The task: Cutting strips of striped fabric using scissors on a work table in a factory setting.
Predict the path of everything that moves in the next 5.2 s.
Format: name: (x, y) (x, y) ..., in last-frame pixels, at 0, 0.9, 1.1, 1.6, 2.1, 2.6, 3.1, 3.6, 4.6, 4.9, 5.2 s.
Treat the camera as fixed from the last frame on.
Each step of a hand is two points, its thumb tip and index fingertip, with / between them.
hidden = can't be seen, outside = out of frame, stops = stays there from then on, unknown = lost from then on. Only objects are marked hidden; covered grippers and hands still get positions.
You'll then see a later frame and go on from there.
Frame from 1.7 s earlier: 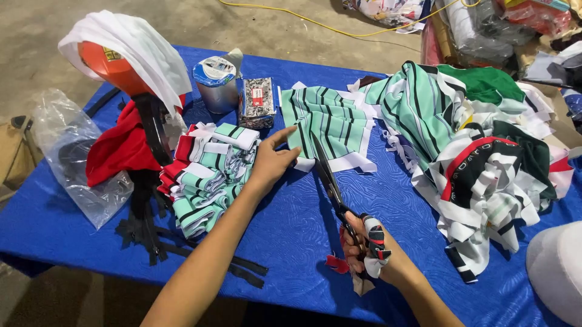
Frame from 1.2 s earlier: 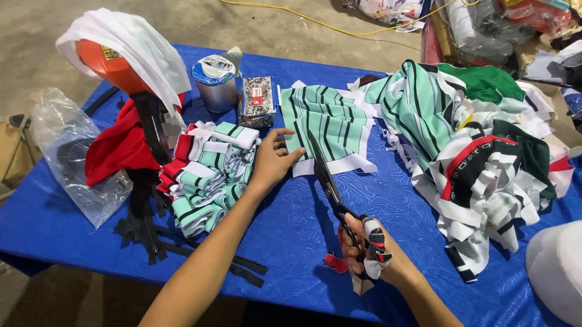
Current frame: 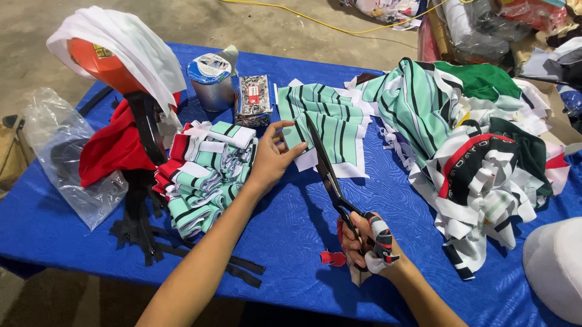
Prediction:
left hand: (306, 145)/(294, 125) (306, 143)/(292, 115) (305, 143)/(291, 113) (308, 146)/(292, 110) (309, 146)/(290, 107) (310, 148)/(289, 106) (314, 153)/(292, 108) (315, 154)/(292, 108) (301, 136)/(290, 110) stops
right hand: (352, 213)/(352, 239) (341, 226)/(352, 243) (341, 227)/(353, 244) (351, 220)/(356, 243) (350, 219)/(353, 243) (345, 223)/(357, 245) (353, 221)/(357, 243) (344, 223)/(359, 243) (353, 228)/(354, 249) (348, 228)/(353, 249) (347, 230)/(352, 250)

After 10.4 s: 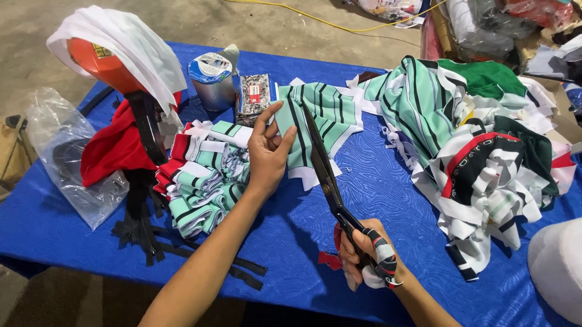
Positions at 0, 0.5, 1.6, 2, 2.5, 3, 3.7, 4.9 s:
black scissors with cloth-wrapped handles: (336, 207) (336, 207) (335, 206) (336, 207) (337, 206) (336, 206) (336, 206) (357, 174)
mint striped fabric panel with white border: (327, 117) (327, 117) (328, 118) (328, 117) (328, 118) (327, 117) (326, 118) (317, 130)
mint striped fabric strip: (297, 134) (296, 133) (297, 134) (298, 134) (300, 135) (300, 134) (298, 134) (252, 174)
left hand: (293, 129)/(282, 104) (290, 127)/(278, 103) (290, 127)/(278, 103) (292, 129)/(279, 104) (294, 130)/(281, 104) (295, 131)/(283, 105) (294, 129)/(282, 104) (324, 150)/(324, 140)
right hand: (352, 233)/(353, 253) (350, 233)/(351, 253) (343, 231)/(355, 254) (351, 234)/(351, 254) (349, 232)/(352, 253) (350, 231)/(351, 252) (342, 231)/(354, 255) (349, 191)/(355, 213)

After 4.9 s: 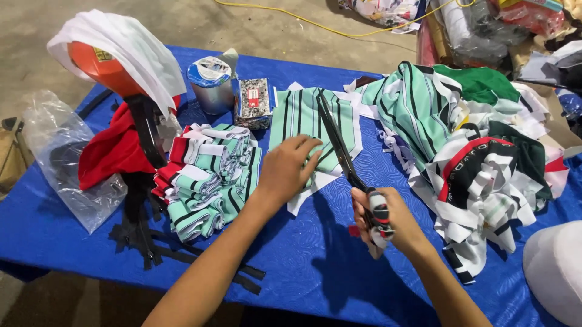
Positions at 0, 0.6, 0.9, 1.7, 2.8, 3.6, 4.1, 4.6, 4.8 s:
black scissors with cloth-wrapped handles: (355, 178) (357, 172) (353, 176) (372, 172) (365, 171) (385, 161) (374, 160) (396, 157) (382, 164)
mint striped fabric panel with white border: (315, 134) (320, 146) (316, 148) (316, 141) (313, 145) (315, 144) (324, 146) (331, 147) (329, 148)
left hand: (322, 154)/(322, 145) (319, 156)/(327, 149) (322, 149)/(314, 128) (329, 172)/(331, 153) (316, 192)/(313, 166) (373, 229)/(368, 206) (313, 174)/(305, 148) (322, 171)/(293, 154) (316, 177)/(302, 179)
right hand: (347, 195)/(353, 217) (340, 184)/(343, 209) (336, 184)/(341, 207) (353, 178)/(354, 200) (350, 180)/(352, 204) (364, 175)/(367, 199) (372, 170)/(369, 184) (380, 167)/(382, 183) (364, 181)/(371, 197)

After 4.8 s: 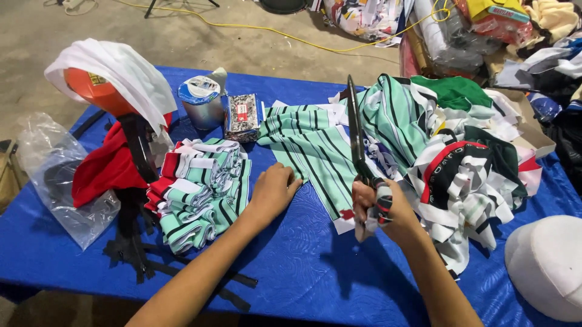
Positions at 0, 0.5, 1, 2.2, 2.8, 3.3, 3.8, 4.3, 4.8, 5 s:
black scissors with cloth-wrapped handles: (362, 167) (345, 215) (338, 241) (321, 218) stops
left hand: (303, 183)/(290, 185) (294, 160)/(287, 154) (297, 162)/(288, 153) (294, 167)/(288, 157) (300, 179)/(291, 164) stops
right hand: (346, 184)/(354, 199) (373, 218)/(357, 255) (360, 243)/(351, 281) (322, 225)/(335, 256) (331, 224)/(339, 262) (328, 227)/(342, 258) (329, 228)/(341, 257) (331, 227)/(339, 258) (329, 228)/(338, 257) (325, 230)/(338, 260)

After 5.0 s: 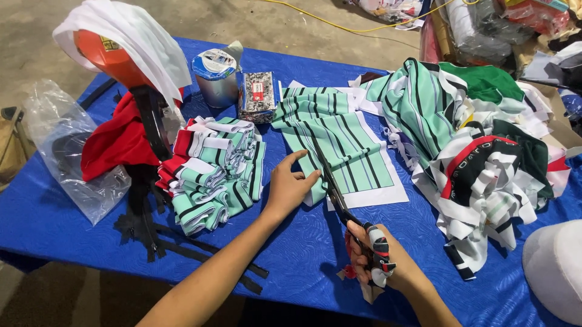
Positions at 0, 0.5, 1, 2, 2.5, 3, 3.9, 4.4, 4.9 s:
black scissors with cloth-wrapped handles: (345, 214) (342, 207) (341, 207) (342, 204) (342, 204) (348, 201) stops
right hand: (346, 223)/(357, 254) (347, 214)/(354, 244) (344, 217)/(358, 247) (346, 213)/(360, 246) (345, 214)/(363, 244) (356, 208)/(371, 238) (362, 208)/(377, 235) (358, 209)/(375, 235) (353, 212)/(377, 239)

